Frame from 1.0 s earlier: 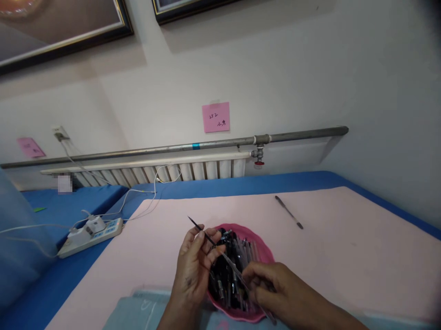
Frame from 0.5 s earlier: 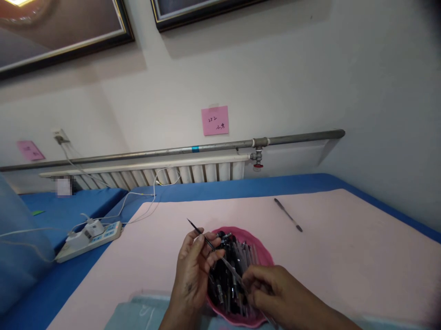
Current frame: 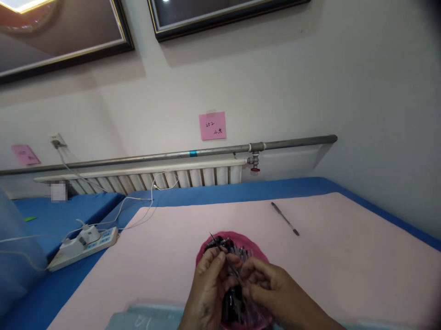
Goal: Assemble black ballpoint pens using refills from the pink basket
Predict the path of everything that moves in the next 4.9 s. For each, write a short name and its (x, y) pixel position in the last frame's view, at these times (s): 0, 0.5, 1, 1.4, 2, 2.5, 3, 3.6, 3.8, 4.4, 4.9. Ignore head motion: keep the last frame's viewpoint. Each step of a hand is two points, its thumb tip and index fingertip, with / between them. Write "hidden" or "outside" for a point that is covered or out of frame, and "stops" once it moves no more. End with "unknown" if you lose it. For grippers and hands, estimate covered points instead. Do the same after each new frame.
black ink refill: (225, 255) (238, 241) (239, 256) (195, 245) (178, 234) (181, 237) (181, 233) (183, 235) stops
clear pen barrel: (235, 271) (246, 258) (240, 261) (198, 252) (181, 240) (184, 242) (184, 237) (186, 239) stops
left hand: (225, 250)/(224, 251) (236, 255)/(251, 260) (237, 254)/(246, 253) (196, 237)/(199, 233) (181, 234)/(184, 231) (183, 236)/(186, 233) (184, 235)/(186, 229) (185, 235)/(188, 230) (186, 235)/(188, 230) (186, 236)/(188, 231) (189, 237)/(191, 232)
right hand: (247, 291)/(244, 285) (249, 268)/(249, 265) (245, 274)/(244, 276) (255, 256)/(254, 264) (238, 265)/(236, 274) (216, 277)/(214, 283) (215, 280)/(210, 279) (214, 280)/(211, 286) (213, 281)/(210, 283) (216, 271)/(212, 280) (217, 289)/(214, 290)

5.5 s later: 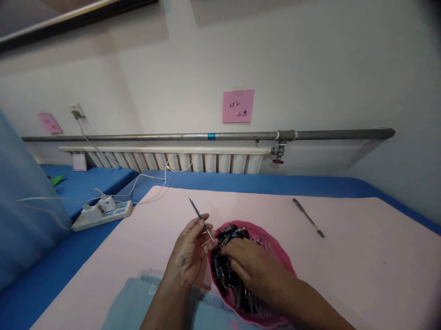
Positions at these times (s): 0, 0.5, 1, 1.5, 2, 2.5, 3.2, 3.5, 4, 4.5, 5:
left hand: (205, 221)/(207, 216) (205, 220)/(207, 216) (204, 221)/(206, 216) (204, 220)/(207, 216) (204, 220)/(207, 216) (204, 220)/(206, 216) (212, 222)/(208, 218) (216, 223)/(211, 221) (218, 223)/(213, 223) (221, 225)/(216, 225) (222, 225)/(217, 225)
right hand: (232, 257)/(223, 263) (237, 245)/(227, 247) (226, 274)/(225, 276) (226, 277)/(224, 276) (235, 247)/(236, 256) (226, 267)/(224, 267) (235, 231)/(229, 228) (237, 227)/(232, 225) (236, 230)/(232, 227) (236, 233)/(232, 237) (239, 237)/(233, 243)

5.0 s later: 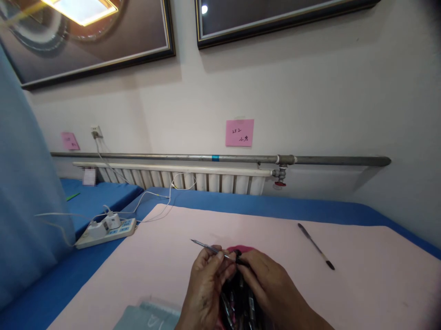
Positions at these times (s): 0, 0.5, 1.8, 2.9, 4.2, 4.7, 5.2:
clear pen barrel: (216, 251) (214, 252) (209, 255) (251, 272) (200, 251) stops
black pen grip sleeve: hidden hidden hidden (265, 247) (203, 228) stops
left hand: (225, 251)/(220, 250) (225, 250)/(220, 249) (213, 243)/(217, 242) (251, 265)/(260, 284) (204, 238)/(207, 243) stops
right hand: (242, 265)/(237, 270) (240, 270)/(235, 277) (227, 319)/(222, 324) (267, 240)/(270, 237) (244, 269)/(236, 268) (225, 268)/(222, 279) (222, 266)/(219, 275)

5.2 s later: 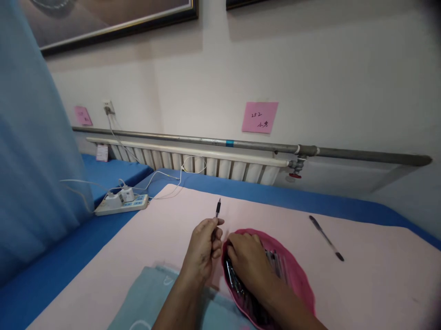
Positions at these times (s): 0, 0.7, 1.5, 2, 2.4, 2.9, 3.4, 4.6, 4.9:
clear pen barrel: (214, 231) (214, 232) (215, 233) (215, 232) (242, 245) (251, 248) (267, 260) (266, 264) (267, 267)
black pen grip sleeve: (218, 208) (218, 209) (219, 210) (219, 210) (249, 227) (257, 231) (276, 247) (276, 249) (278, 252)
silver pen tip cone: hidden hidden hidden hidden (255, 240) (271, 237) (287, 234) (285, 239) (287, 242)
left hand: (219, 217)/(222, 222) (220, 218)/(222, 223) (221, 219)/(224, 224) (221, 218)/(224, 224) (254, 239)/(245, 248) (265, 247)/(251, 254) (268, 248)/(270, 268) (268, 252)/(270, 271) (265, 256)/(274, 275)
right hand: (234, 244)/(230, 252) (231, 246)/(225, 248) (232, 247)/(223, 243) unknown

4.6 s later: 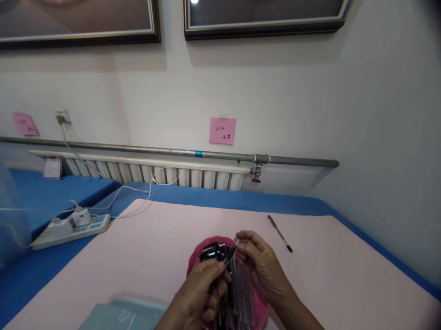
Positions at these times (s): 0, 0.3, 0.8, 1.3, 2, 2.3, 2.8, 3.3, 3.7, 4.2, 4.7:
clear pen barrel: (222, 270) (222, 273) (225, 278) (227, 280) (226, 268) (227, 267) (229, 268) (226, 265) (224, 263) stops
black pen grip sleeve: (231, 253) (232, 255) (235, 258) (237, 260) (234, 256) (234, 255) (236, 258) (234, 254) (232, 251) stops
left hand: (224, 257)/(226, 276) (221, 262)/(228, 279) (226, 265)/(229, 287) (228, 267)/(231, 288) (226, 259)/(230, 283) (227, 261)/(228, 282) (231, 271)/(234, 281) unknown
right hand: (237, 242)/(238, 236) (239, 245)/(239, 236) (243, 248)/(243, 237) (244, 248)/(240, 235) (236, 244)/(242, 255) (237, 242)/(241, 253) (238, 245)/(242, 253) (241, 240)/(233, 239) (244, 238)/(229, 230) (234, 242)/(228, 237) (235, 241)/(234, 240)

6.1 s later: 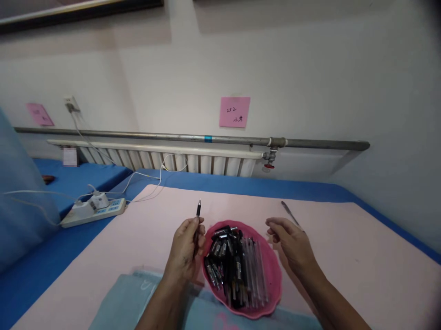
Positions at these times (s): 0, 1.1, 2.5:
clear pen barrel: (196, 231) (197, 232) (223, 241)
black pen grip sleeve: (198, 210) (200, 213) (230, 236)
silver pen tip cone: (200, 203) (202, 205) (237, 232)
left hand: (200, 216)/(202, 220) (204, 218)/(206, 224) (228, 241)/(221, 249)
right hand: (269, 222)/(266, 222) (228, 235)/(219, 235) (249, 229)/(244, 226)

